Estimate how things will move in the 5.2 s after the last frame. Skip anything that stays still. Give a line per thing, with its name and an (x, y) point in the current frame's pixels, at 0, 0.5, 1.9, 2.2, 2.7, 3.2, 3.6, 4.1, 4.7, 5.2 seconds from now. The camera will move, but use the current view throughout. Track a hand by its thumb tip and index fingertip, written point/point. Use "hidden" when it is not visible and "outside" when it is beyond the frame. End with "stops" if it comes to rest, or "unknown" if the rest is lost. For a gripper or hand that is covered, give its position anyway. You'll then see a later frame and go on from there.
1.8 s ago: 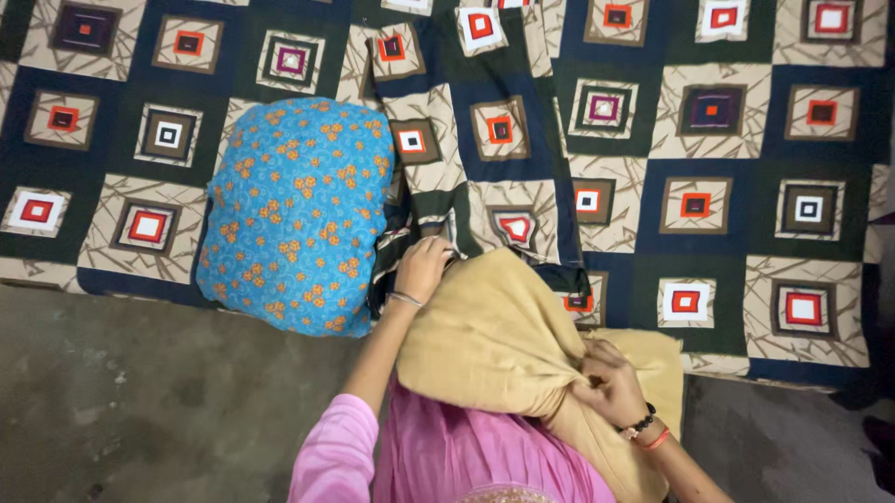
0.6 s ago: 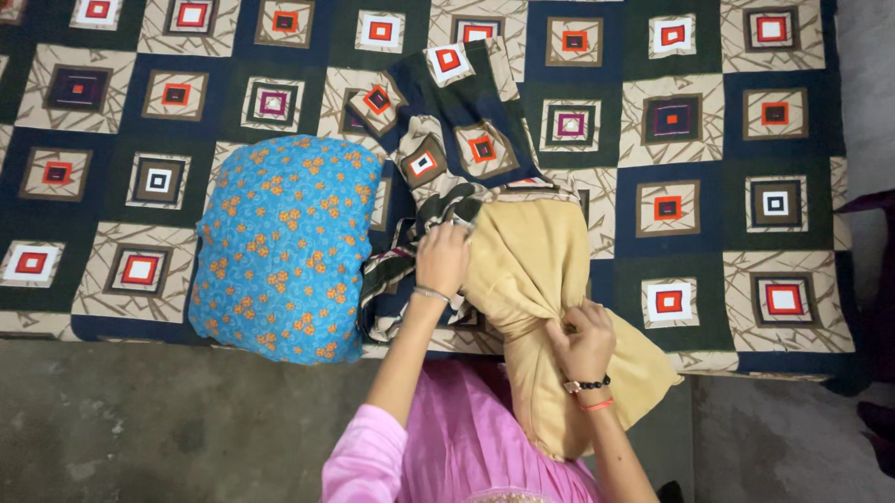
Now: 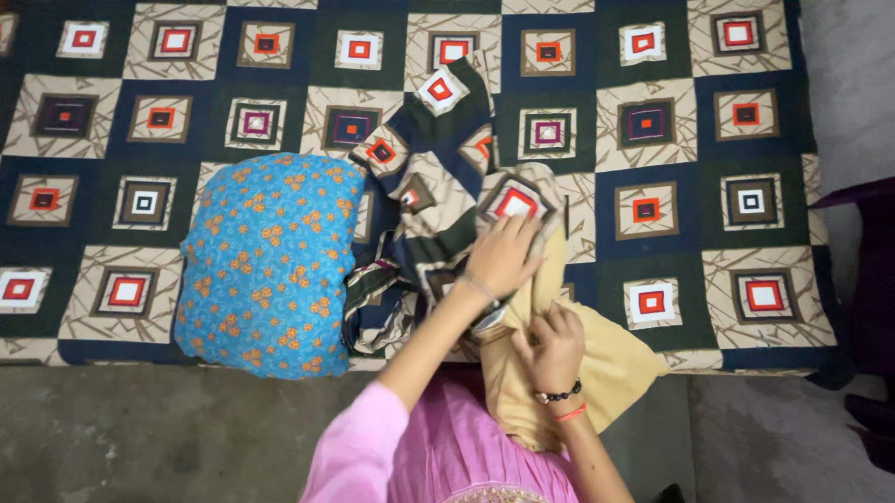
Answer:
beige pillow: (559, 342) (557, 355) (537, 359) (512, 356) (514, 358) (495, 349) (489, 355) (497, 354) (499, 374) (497, 374)
square-patterned pillowcase: (450, 189) (446, 215) (473, 240) (464, 238) (463, 241) (467, 230) (485, 224) (472, 229) (465, 241) (452, 239)
left hand: (540, 256)/(534, 225) (564, 240)/(553, 235) (553, 297)/(557, 294) (483, 285)/(483, 261) (427, 297)/(425, 285) (434, 328)/(440, 324) (433, 277)/(413, 239) (442, 340)/(436, 336) (486, 325)/(471, 292) (504, 277)/(501, 271)
right hand: (518, 333)/(535, 326) (494, 353)/(510, 347) (493, 348)/(507, 348) (479, 333)/(493, 332) (471, 318)/(491, 318) (486, 287)/(495, 278) (494, 287)/(502, 277) (510, 284)/(520, 274) (494, 310)/(501, 305) (471, 312)/(481, 297)

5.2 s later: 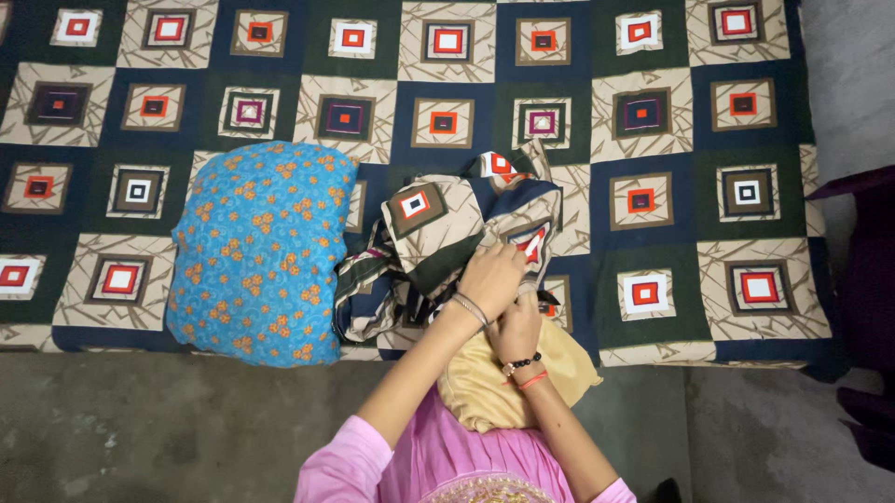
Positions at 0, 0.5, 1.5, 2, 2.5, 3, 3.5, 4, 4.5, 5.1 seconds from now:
beige pillow: (515, 372) (515, 372) (535, 368) (545, 373) (545, 373) (546, 373) (544, 380) (546, 364) (541, 374) (536, 398)
square-patterned pillowcase: (468, 235) (456, 237) (454, 261) (466, 258) (462, 247) (470, 256) (477, 257) (473, 246) (468, 256) (476, 279)
left hand: (521, 273)/(518, 267) (527, 286)/(521, 284) (498, 185)/(508, 181) (476, 156)/(470, 152) (536, 256)/(527, 252) (525, 269)/(513, 237) (515, 312)/(493, 291) (510, 316)/(509, 315) (478, 343)/(479, 340) (449, 366)/(447, 360)
right hand: (487, 308)/(497, 294) (471, 319)/(475, 299) (463, 352)/(454, 335) (468, 358)/(458, 336) (468, 354)/(468, 338) (473, 348)/(472, 331) (489, 330)/(494, 319) (487, 325)/(502, 310) (486, 349)/(492, 331) (508, 335)/(515, 315)

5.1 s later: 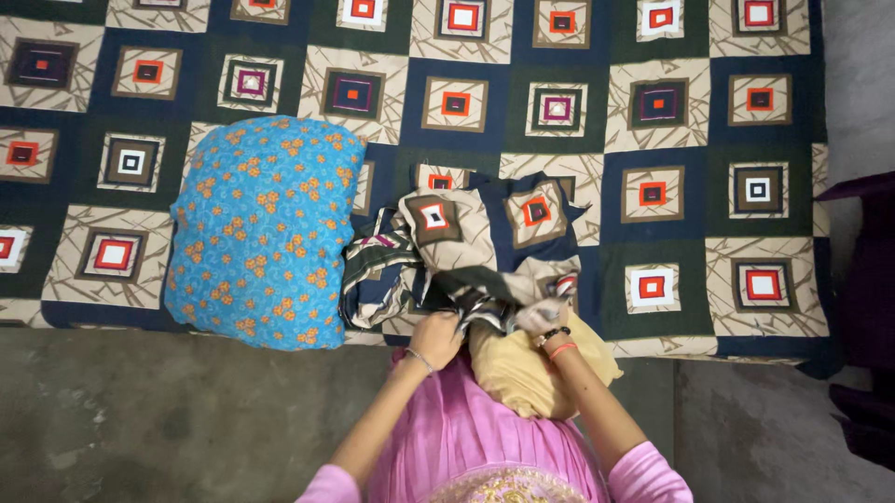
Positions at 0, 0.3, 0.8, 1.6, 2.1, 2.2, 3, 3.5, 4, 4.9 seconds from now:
beige pillow: (543, 366) (635, 429) (651, 394) (753, 416) (645, 320) (629, 324) (614, 327) (567, 295) (584, 281) (617, 328)
square-patterned pillowcase: (489, 249) (580, 265) (669, 268) (678, 308) (623, 170) (600, 190) (572, 197) (546, 175) (550, 169) (568, 198)
left hand: (459, 332)/(456, 327) (673, 412)/(653, 391) (616, 304)/(615, 289) (648, 441)/(616, 431) (560, 354)/(562, 340) (549, 335)/(547, 316) (470, 306)/(464, 296) (573, 338)/(551, 270) (536, 308)/(535, 258) (522, 301)/(507, 273)
right hand: (518, 305)/(526, 286) (595, 337)/(607, 319) (611, 364)/(623, 346) (616, 350)/(629, 328) (593, 252)/(604, 226) (592, 268)/(602, 241) (659, 333)/(681, 318) (568, 300)/(560, 287) (569, 270)/(571, 269) (634, 343)/(646, 324)

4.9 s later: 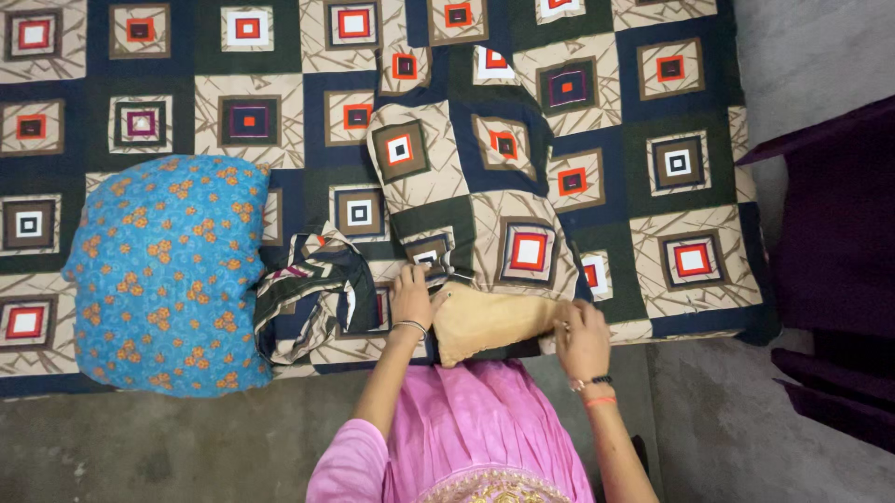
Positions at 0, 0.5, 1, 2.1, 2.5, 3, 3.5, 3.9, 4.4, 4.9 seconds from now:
beige pillow: (496, 321) (470, 327) (470, 327) (496, 324) (487, 307) (452, 320) (426, 342) (409, 357) (575, 304) hidden
square-patterned pillowcase: (473, 182) (453, 180) (474, 195) (481, 193) (482, 178) (477, 190) (434, 198) (437, 204) (494, 216) (467, 214)
left hand: (445, 294)/(424, 268) (408, 298)/(402, 292) (423, 320)/(415, 302) (435, 350)/(430, 348) (461, 314)/(438, 273) (428, 301)/(428, 295) (388, 325)/(369, 305) (395, 334)/(393, 332) (480, 342)/(476, 339) (458, 367)/(445, 366)
right hand: (557, 322)/(566, 302) (512, 285)/(508, 270) (523, 336)/(524, 327) (474, 340)/(472, 313) (514, 267)/(506, 263) (524, 319)/(520, 310) (484, 323)/(488, 321) (429, 335)/(430, 337) (495, 267)/(489, 257) (571, 313)/(572, 308)

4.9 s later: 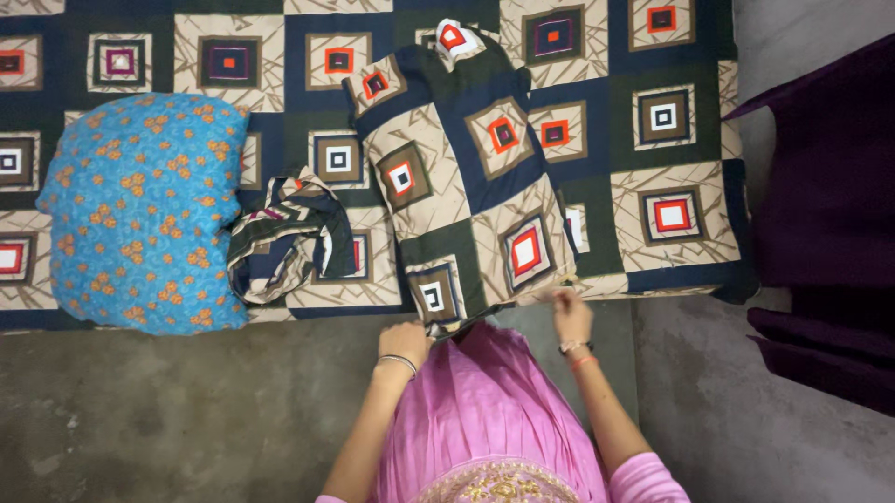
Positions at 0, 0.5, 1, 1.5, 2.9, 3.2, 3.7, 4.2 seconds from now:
beige pillow: hidden hidden hidden hidden hidden hidden (522, 274) (692, 15)
square-patterned pillowcase: (461, 182) (449, 187) (432, 194) (438, 201) (481, 188) (485, 202) (502, 214) (622, 146)
left hand: (435, 334)/(423, 331) (519, 343)/(515, 328) (478, 305)/(484, 300) (451, 331)/(442, 332) (441, 301)/(438, 313) (443, 309)/(438, 318) (419, 238)/(427, 244) outside
right hand: (555, 294)/(557, 289) (561, 269)/(561, 271) (545, 313)/(553, 319) (552, 337)/(555, 331) (523, 308)/(552, 275) (589, 298)/(603, 272) (649, 242)/(641, 226) unknown

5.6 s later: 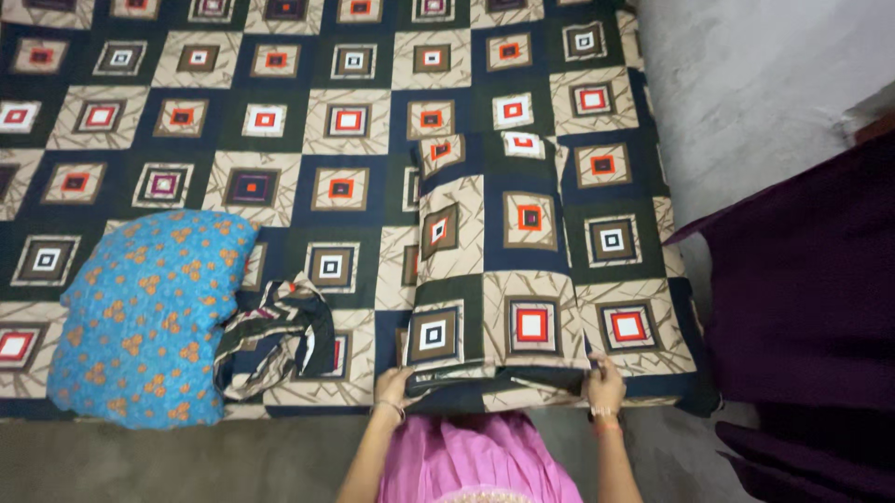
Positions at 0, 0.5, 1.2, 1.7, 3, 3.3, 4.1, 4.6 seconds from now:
square-patterned pillowcase: (496, 268) (486, 250) (498, 225) (483, 217) (511, 261) (520, 253) (597, 238) (506, 259)
left hand: (412, 363)/(413, 367) (402, 358)/(398, 361) (432, 351)/(430, 349) (400, 356)/(399, 348) (500, 309)/(472, 282) (497, 296)/(445, 274) (559, 292)/(557, 285) (480, 309)/(452, 308)
right hand: (592, 362)/(594, 345) (573, 343)/(580, 351) (611, 310)/(606, 307) (593, 314)/(592, 308) (569, 256)/(573, 251) (556, 256)/(554, 253) (572, 264)/(573, 224) (562, 248)/(570, 226)

